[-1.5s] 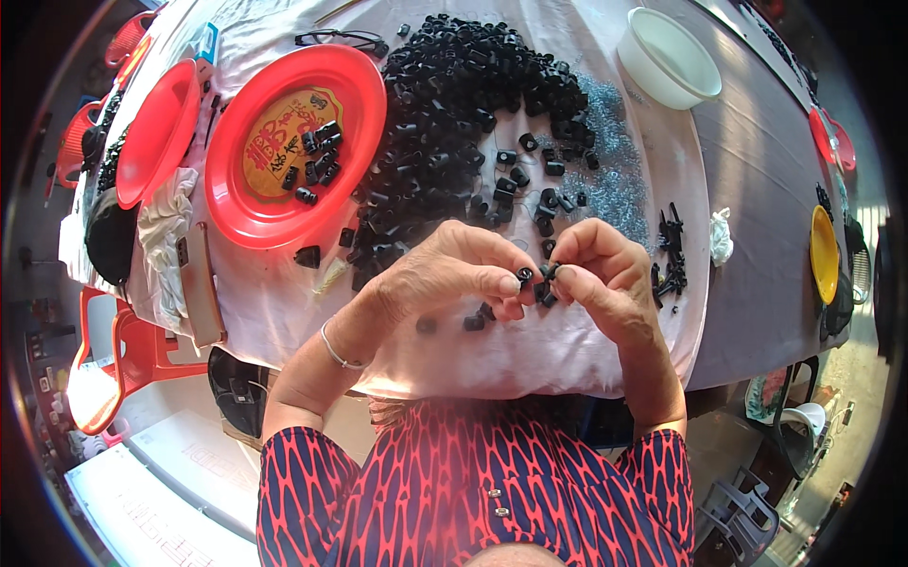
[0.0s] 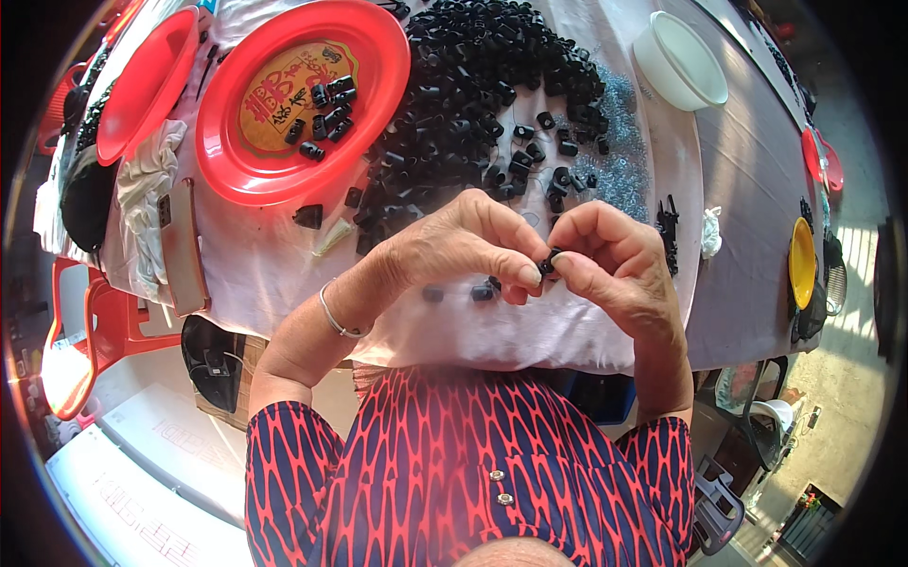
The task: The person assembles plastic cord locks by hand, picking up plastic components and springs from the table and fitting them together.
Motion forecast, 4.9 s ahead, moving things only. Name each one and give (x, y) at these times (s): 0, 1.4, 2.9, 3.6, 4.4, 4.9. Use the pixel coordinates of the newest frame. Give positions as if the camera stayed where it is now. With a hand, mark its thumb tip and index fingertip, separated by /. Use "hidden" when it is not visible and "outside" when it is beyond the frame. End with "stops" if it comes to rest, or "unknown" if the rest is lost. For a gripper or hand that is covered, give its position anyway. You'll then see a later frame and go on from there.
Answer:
black cord lock body: (545, 268) (528, 239) (528, 247) (527, 267) (527, 271) (296, 96)
black cord lock plunger: (553, 257) (530, 223) (529, 233) hidden hidden hidden
left hand: (533, 279)/(537, 272) (514, 242)/(531, 242) (516, 256)/(537, 243) (516, 260)/(528, 257) (519, 280)/(515, 280) (300, 105)/(288, 80)
right hand: (557, 262)/(554, 245) (526, 273)/(544, 229) (524, 255)/(541, 223) (514, 264)/(534, 251) (525, 295)/(540, 258) (538, 197)/(540, 191)

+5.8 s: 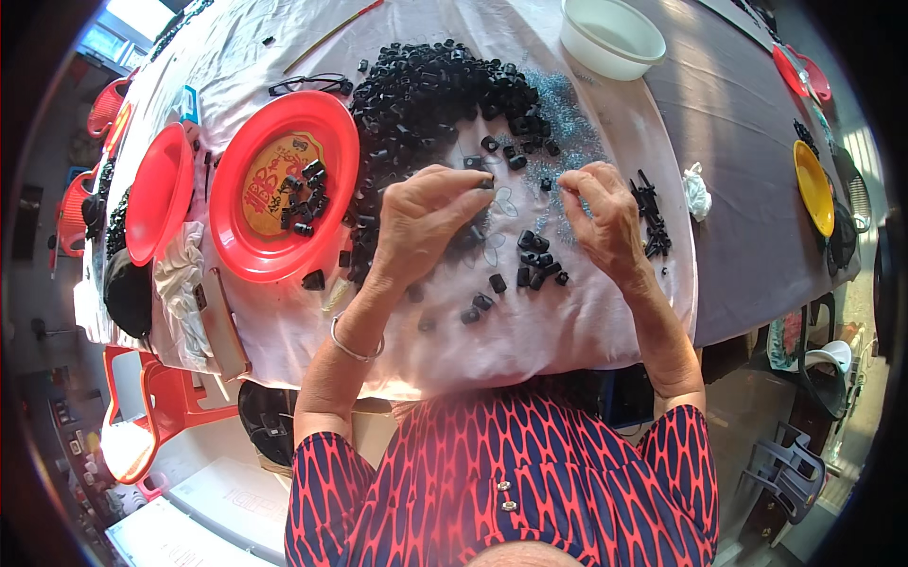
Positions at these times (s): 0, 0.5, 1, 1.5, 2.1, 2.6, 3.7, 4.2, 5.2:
black cord lock body: (485, 183) (455, 181) (478, 214) (493, 220) (501, 229) (525, 264) (501, 273) (507, 266) (501, 280)
black cord lock plunger: (546, 184) (546, 184) (546, 184) (546, 184) (546, 184) (546, 184) (549, 181) (528, 248) (520, 267)
left hand: (483, 198)/(487, 183) (444, 186)/(452, 172) (466, 212)/(479, 199) (474, 219)/(489, 210) (494, 237)/(495, 221) (510, 262)/(516, 255) (489, 289)/(516, 267) (494, 277)/(515, 261) (487, 292)/(509, 281)
right hand: (566, 197)/(563, 187) (495, 225)/(493, 216) (520, 225)/(522, 212) (531, 238)/(535, 227) (528, 240)/(521, 220) (533, 276)/(525, 247) (552, 190)/(551, 176) (538, 258)/(527, 237) (531, 269)/(522, 261)

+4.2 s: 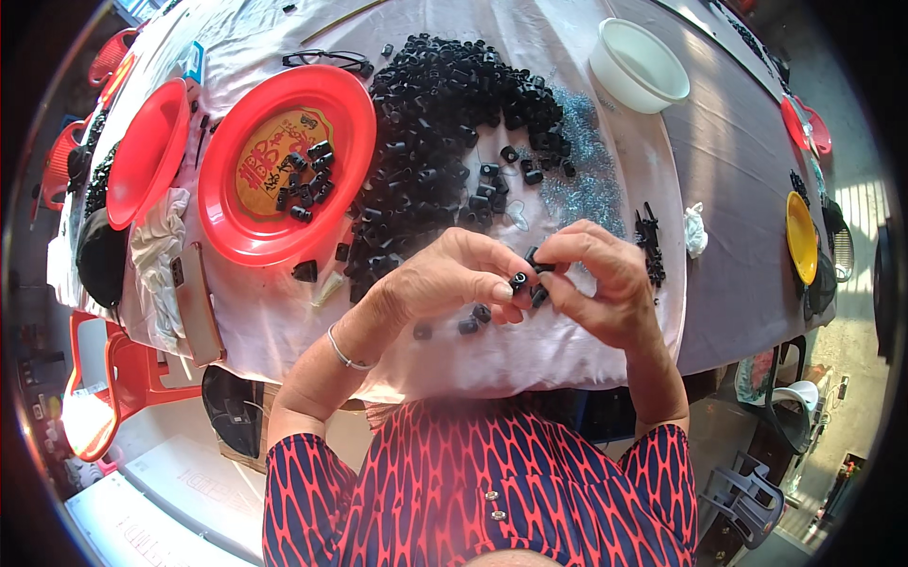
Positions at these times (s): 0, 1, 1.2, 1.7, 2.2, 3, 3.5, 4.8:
black cord lock body: (518, 282) (515, 298) (519, 302) (517, 306) (521, 307) (520, 290) (524, 272) (518, 268)
black cord lock plunger: (543, 268) (533, 292) (525, 298) (514, 302) (515, 303) (519, 280) (521, 260) (510, 257)
left hand: (505, 292)/(525, 278) (501, 308)/(521, 299) (503, 312)/(521, 300) (505, 315)/(519, 308) (507, 320)/(516, 310) (509, 294)/(523, 296) (511, 274)/(534, 274) (507, 270)/(540, 262)
right hand: (550, 279)/(544, 257) (549, 291)/(541, 282) (540, 297)/(536, 286) (538, 298)/(529, 289) (534, 305)/(533, 295) (535, 279)/(530, 266) (524, 298)/(531, 247) (525, 286)/(522, 236)

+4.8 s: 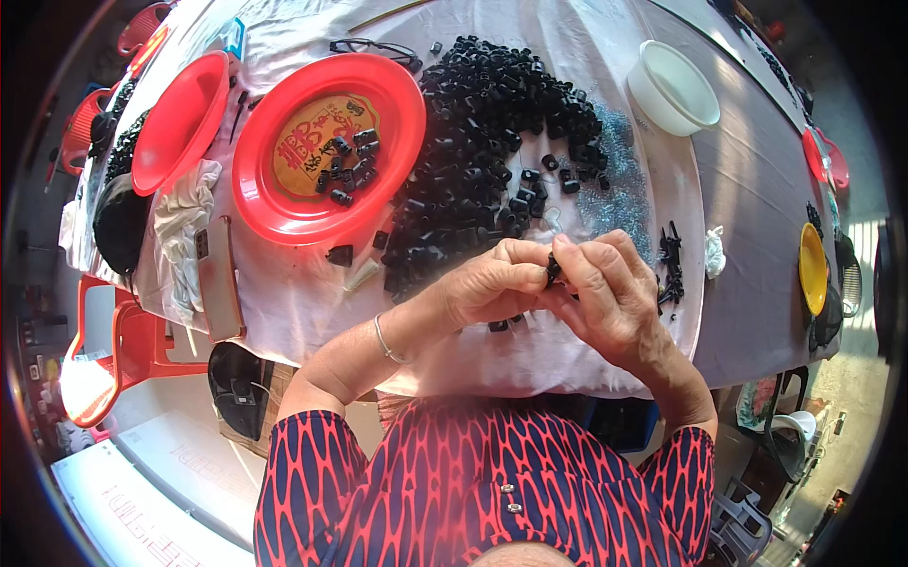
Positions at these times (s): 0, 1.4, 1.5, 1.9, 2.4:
black cord lock body: (553, 271) (557, 244) (556, 245) (546, 255) (532, 268)
left hand: (543, 271)/(573, 267) (555, 244)/(564, 256) (554, 248)/(561, 261) (553, 243)/(551, 252) (523, 277)/(525, 272)
right hand: (558, 289)/(563, 240) (554, 263)/(565, 233) (553, 265)/(562, 235) (547, 261)/(557, 240) (526, 302)/(541, 251)

